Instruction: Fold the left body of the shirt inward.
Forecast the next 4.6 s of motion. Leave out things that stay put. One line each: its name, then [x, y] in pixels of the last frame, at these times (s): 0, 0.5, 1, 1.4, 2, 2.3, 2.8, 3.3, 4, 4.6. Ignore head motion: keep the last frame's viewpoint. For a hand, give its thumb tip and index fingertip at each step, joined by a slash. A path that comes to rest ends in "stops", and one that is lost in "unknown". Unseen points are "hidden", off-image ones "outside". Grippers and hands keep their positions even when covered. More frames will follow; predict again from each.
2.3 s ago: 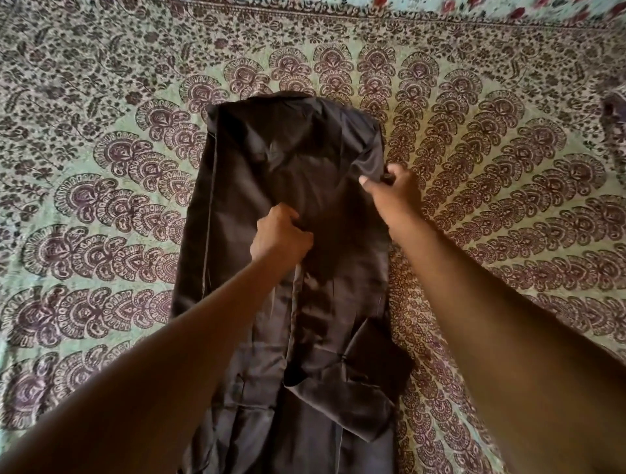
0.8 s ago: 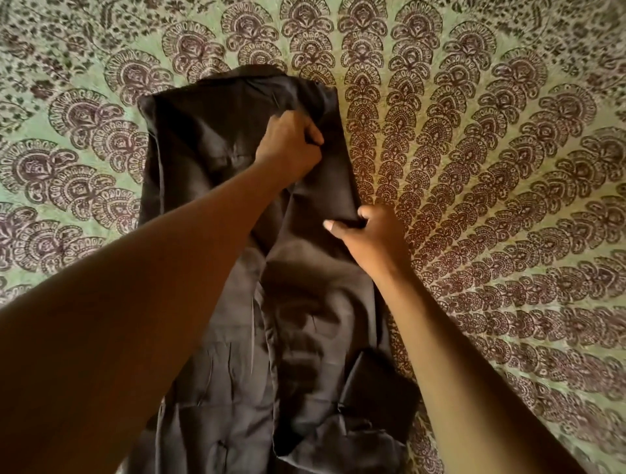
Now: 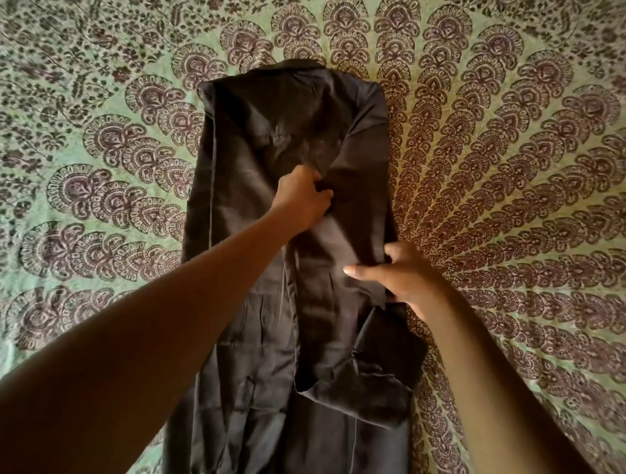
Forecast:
left hand: [327, 187]/[315, 178] [318, 203]/[310, 187] [313, 336]/[295, 322] [305, 424]/[284, 404] outside/[297, 444] outside/[297, 448] outside/[299, 431] [301, 461]/[292, 407] [316, 443]/[303, 356] [315, 444]/[300, 349]
right hand: [344, 270]/[357, 269] [367, 323]/[396, 329] [360, 442]/[386, 415] outside/[377, 469] outside outside/[383, 473] [368, 465]/[387, 447] [358, 426]/[368, 399] [334, 327]/[330, 288] [297, 253]/[297, 213]

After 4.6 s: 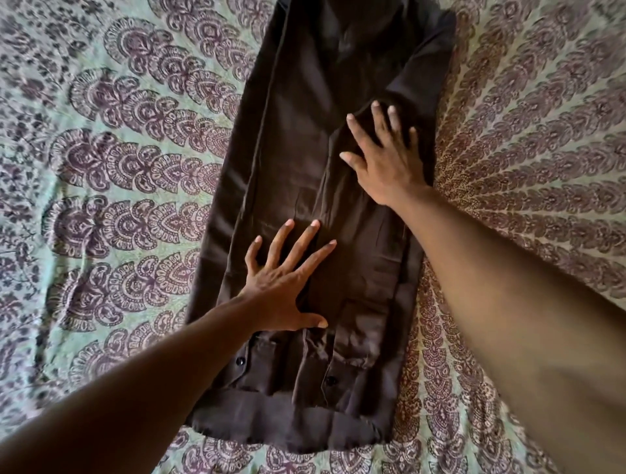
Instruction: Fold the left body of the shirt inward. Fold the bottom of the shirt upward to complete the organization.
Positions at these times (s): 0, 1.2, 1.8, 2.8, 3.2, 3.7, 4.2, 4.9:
left hand: [326, 323]/[331, 238] [326, 333]/[332, 242] [348, 213]/[356, 170] [345, 178]/[354, 146] [358, 191]/[355, 144] [323, 260]/[328, 229] [205, 337]/[256, 310] [211, 357]/[235, 343]
right hand: [343, 156]/[350, 119] [357, 243]/[379, 199] [378, 201]/[395, 168] [410, 61]/[432, 40] [388, 153]/[407, 120] [344, 275]/[356, 245] [379, 377]/[363, 344] [368, 381]/[345, 370]

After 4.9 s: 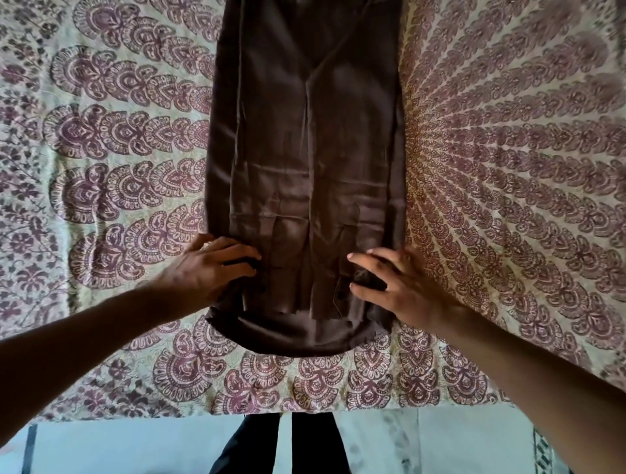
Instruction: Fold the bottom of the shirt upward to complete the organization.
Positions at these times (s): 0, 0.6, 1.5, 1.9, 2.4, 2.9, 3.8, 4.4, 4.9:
dark brown button-up shirt: [308, 137] [308, 98] [313, 85] [313, 79] [313, 79] [314, 40] outside outside outside
left hand: [234, 287]/[252, 274] [243, 136]/[246, 133] [242, 118]/[210, 97] [296, 143]/[278, 97] [286, 175]/[275, 140] [259, 109]/[267, 97] outside outside outside
right hand: [375, 291]/[354, 284] [366, 135]/[375, 136] [377, 110]/[399, 92] [317, 142]/[321, 107] [336, 167]/[344, 137] [376, 126]/[372, 115] outside outside outside

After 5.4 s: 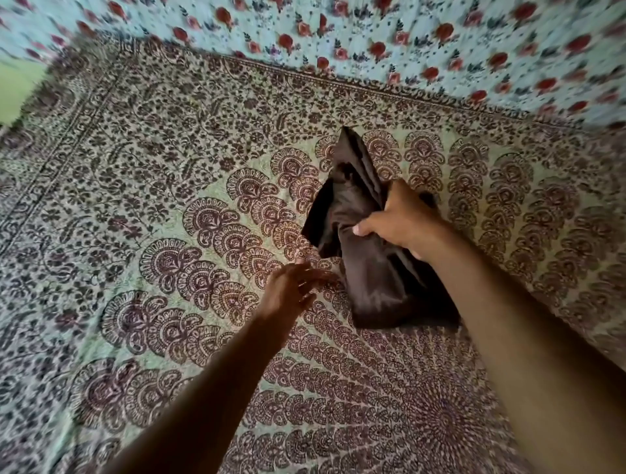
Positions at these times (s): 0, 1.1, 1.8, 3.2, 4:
dark brown button-up shirt: [379, 249] outside outside outside outside
left hand: [305, 269]/[318, 266] outside outside outside outside
right hand: [349, 230]/[370, 208] outside/[131, 459] outside [39, 457]/[31, 468] outside

